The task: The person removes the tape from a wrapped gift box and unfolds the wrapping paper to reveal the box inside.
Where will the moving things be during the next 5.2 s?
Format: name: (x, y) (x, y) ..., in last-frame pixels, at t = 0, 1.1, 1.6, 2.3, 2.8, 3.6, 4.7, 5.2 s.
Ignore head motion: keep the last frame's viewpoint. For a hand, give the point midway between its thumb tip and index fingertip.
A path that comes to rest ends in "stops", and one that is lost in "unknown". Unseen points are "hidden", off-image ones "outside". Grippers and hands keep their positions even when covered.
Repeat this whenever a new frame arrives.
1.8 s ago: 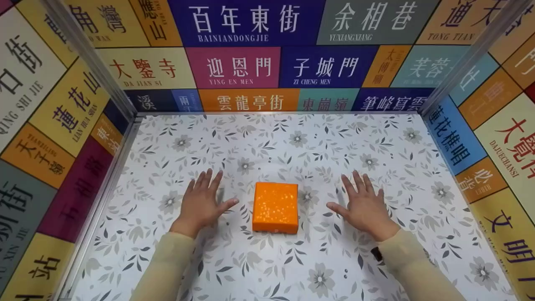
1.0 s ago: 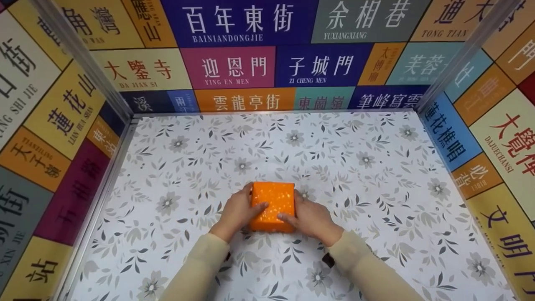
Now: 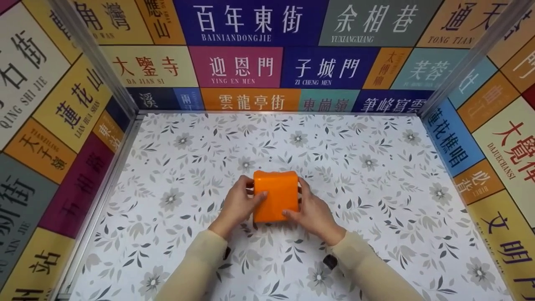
left hand: (266, 183) (263, 187) (269, 197) stops
right hand: (297, 189) (299, 191) (300, 202) (290, 203) (282, 206) stops

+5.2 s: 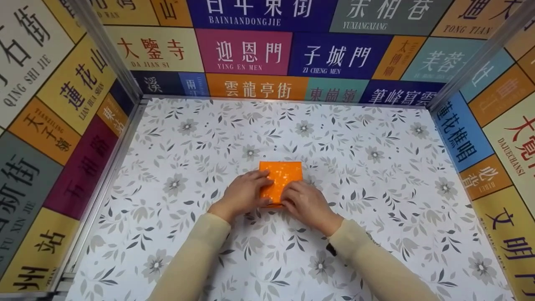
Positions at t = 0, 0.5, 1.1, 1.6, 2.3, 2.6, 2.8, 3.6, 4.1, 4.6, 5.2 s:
left hand: (277, 186) (278, 186) (277, 187) (278, 187) (282, 187) (290, 190) (292, 191) (285, 188) stops
right hand: (286, 197) (289, 199) (293, 209) (302, 191) (303, 190) (303, 190) (304, 192) (309, 186) (306, 199) (299, 189) (298, 192)

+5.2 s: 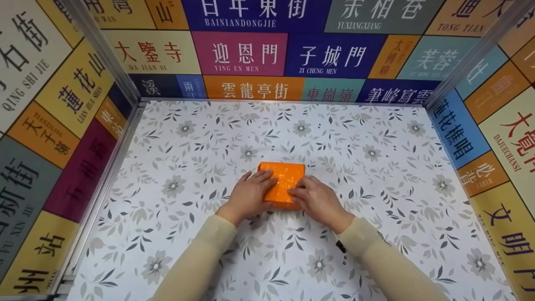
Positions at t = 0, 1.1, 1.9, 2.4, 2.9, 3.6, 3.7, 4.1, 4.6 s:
right hand: (295, 191) (296, 185) (296, 185) (295, 185) (296, 188) (298, 190) (298, 189) (300, 194) (301, 204)

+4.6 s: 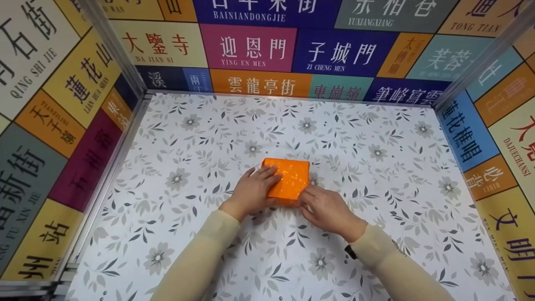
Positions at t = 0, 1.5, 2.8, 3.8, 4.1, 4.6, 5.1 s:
right hand: (305, 201) (313, 179) (309, 184) (309, 184) (298, 187) stops

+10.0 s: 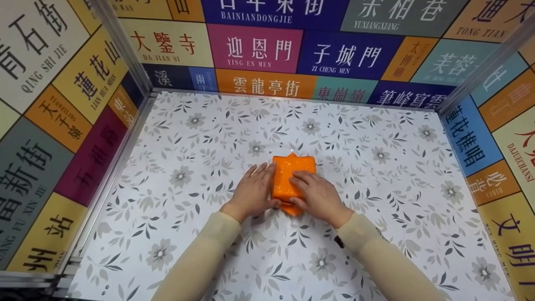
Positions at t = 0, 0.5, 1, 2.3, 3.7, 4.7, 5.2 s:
orange wrapping paper: (291, 181) (292, 181) (297, 181) (317, 184) (321, 189) (318, 189) (305, 196)
right hand: (295, 184) (299, 184) (309, 177) (363, 183) (346, 197) stops

